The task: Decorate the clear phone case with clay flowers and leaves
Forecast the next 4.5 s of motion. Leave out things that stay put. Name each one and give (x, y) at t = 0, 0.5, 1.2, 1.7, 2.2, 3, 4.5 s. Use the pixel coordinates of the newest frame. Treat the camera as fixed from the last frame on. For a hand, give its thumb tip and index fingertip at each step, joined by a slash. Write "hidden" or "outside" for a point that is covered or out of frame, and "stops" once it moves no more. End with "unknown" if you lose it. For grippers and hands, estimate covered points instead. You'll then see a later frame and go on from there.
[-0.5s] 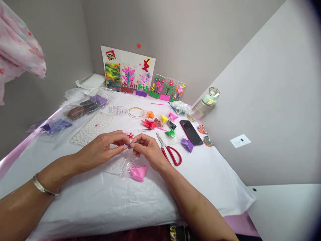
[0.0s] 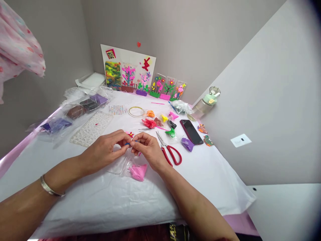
blue clay strip: (128, 144) (128, 148) (141, 148) hidden hidden (142, 148) (133, 141)
left hand: (128, 145)/(130, 147) (125, 136)/(127, 137) (125, 132)/(116, 143) (126, 136)/(120, 141) (126, 137)/(124, 139) (125, 139)/(122, 142) (119, 137)/(125, 139)
right hand: (126, 143)/(132, 143) (126, 145)/(128, 144) (133, 137)/(133, 143) (135, 135)/(133, 141) (134, 136)/(132, 140) (134, 136)/(132, 141) (133, 138)/(133, 138)

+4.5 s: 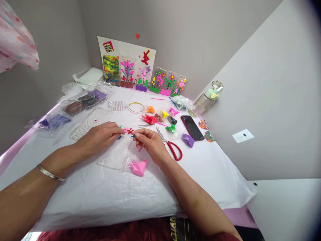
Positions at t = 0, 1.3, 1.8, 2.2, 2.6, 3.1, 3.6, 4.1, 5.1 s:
blue clay strip: (133, 137) (127, 139) (138, 141) (128, 134) (129, 139) (142, 145) hidden hidden hidden
left hand: (119, 133)/(124, 135) (124, 133)/(125, 134) (123, 129)/(126, 131) (126, 133)/(126, 134) (129, 139)/(132, 135) (126, 131)/(123, 131) (122, 127)/(119, 123) (123, 130)/(123, 132) (121, 126)/(117, 133)
right hand: (132, 133)/(133, 134) (121, 144)/(128, 145) (134, 130)/(134, 140) (127, 138)/(131, 139) (128, 134)/(132, 142) (131, 134)/(130, 135) (129, 137)/(130, 138) (128, 138)/(129, 140) (126, 140)/(127, 143)

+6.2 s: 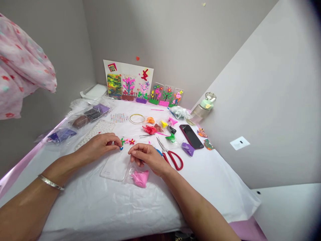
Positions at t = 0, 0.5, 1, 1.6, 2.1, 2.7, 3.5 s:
blue clay strip: hidden hidden hidden (141, 150) (132, 149) (132, 152) (137, 148)
left hand: (120, 146)/(120, 149) (119, 147)/(119, 149) (119, 148)/(118, 149) (119, 147)/(121, 150) (121, 145)/(123, 146) (130, 151)/(131, 150) (125, 140)/(127, 140)
right hand: (129, 152)/(130, 154) (130, 148)/(129, 154) (131, 147)/(130, 155) (128, 152)/(132, 153) (132, 149)/(130, 146) (129, 148)/(129, 146) (134, 144)/(133, 142)

